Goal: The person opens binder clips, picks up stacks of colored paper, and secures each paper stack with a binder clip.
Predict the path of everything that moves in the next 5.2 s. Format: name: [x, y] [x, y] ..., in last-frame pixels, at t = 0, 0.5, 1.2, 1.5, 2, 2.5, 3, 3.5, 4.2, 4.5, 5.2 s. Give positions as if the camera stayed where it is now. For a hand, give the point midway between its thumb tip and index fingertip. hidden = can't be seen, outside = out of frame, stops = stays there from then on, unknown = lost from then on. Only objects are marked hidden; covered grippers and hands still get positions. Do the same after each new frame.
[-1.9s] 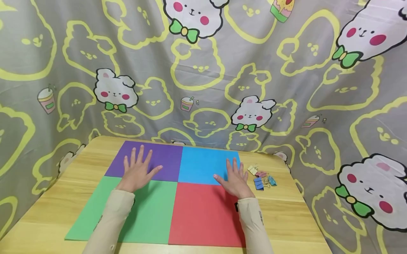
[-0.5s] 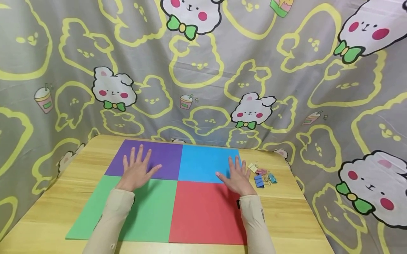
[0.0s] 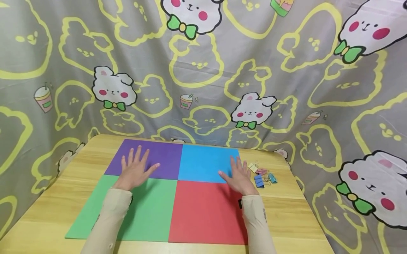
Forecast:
right hand: [227, 165] [238, 162] [263, 163] [269, 165] [277, 172] [281, 177] [273, 181] [269, 179] [267, 174] [266, 169] [261, 165]

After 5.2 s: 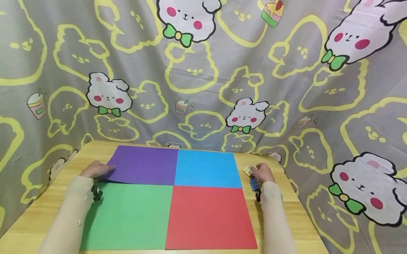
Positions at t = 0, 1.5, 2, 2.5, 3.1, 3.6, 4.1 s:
left hand: [107, 172] [105, 166] [106, 165] [104, 165] [107, 165] [102, 164] [108, 170]
right hand: [256, 168] [252, 163] [251, 164] [249, 168] stops

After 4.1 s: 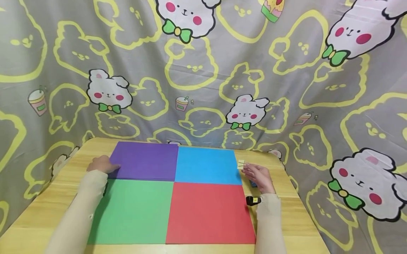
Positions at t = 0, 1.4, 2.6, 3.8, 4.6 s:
purple paper stack: [142, 161] [144, 159] [144, 157] [144, 152] [149, 152]
left hand: [109, 166] [110, 164] [110, 155] [108, 156] [113, 157]

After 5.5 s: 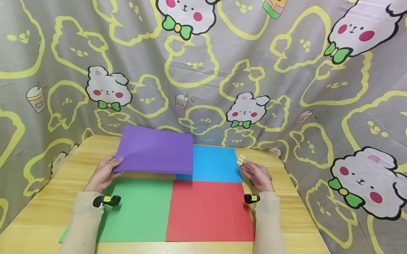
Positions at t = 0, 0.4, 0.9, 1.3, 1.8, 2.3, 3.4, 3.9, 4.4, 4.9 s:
purple paper stack: [156, 150] [158, 150] [161, 151] [162, 151] [164, 152] [168, 152] [171, 153] stops
yellow binder clip: [241, 160] [240, 160] [240, 159] [236, 159] [233, 159] [230, 158] [228, 158] stops
left hand: [120, 156] [123, 156] [125, 156] [125, 155] [128, 155] [131, 155] [135, 156] [137, 156] stops
right hand: [246, 162] [246, 162] [245, 161] [242, 161] [238, 161] [236, 161] [233, 159] stops

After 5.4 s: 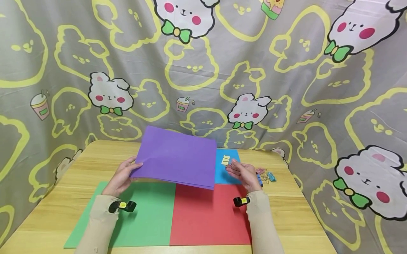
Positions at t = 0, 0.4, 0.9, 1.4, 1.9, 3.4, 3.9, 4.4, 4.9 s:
yellow binder clip: [226, 160] [224, 160] [222, 161] [219, 162] stops

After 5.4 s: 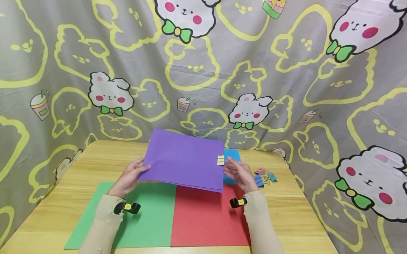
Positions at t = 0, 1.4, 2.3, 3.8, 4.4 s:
purple paper stack: [184, 160] [185, 159] [185, 160] [182, 164] [171, 157]
yellow binder clip: [221, 160] [222, 158] [222, 160] [219, 161] [209, 153]
left hand: [149, 163] [149, 162] [150, 162] [148, 162] [137, 156]
right hand: [227, 161] [224, 160] [222, 160] [218, 162] [209, 154]

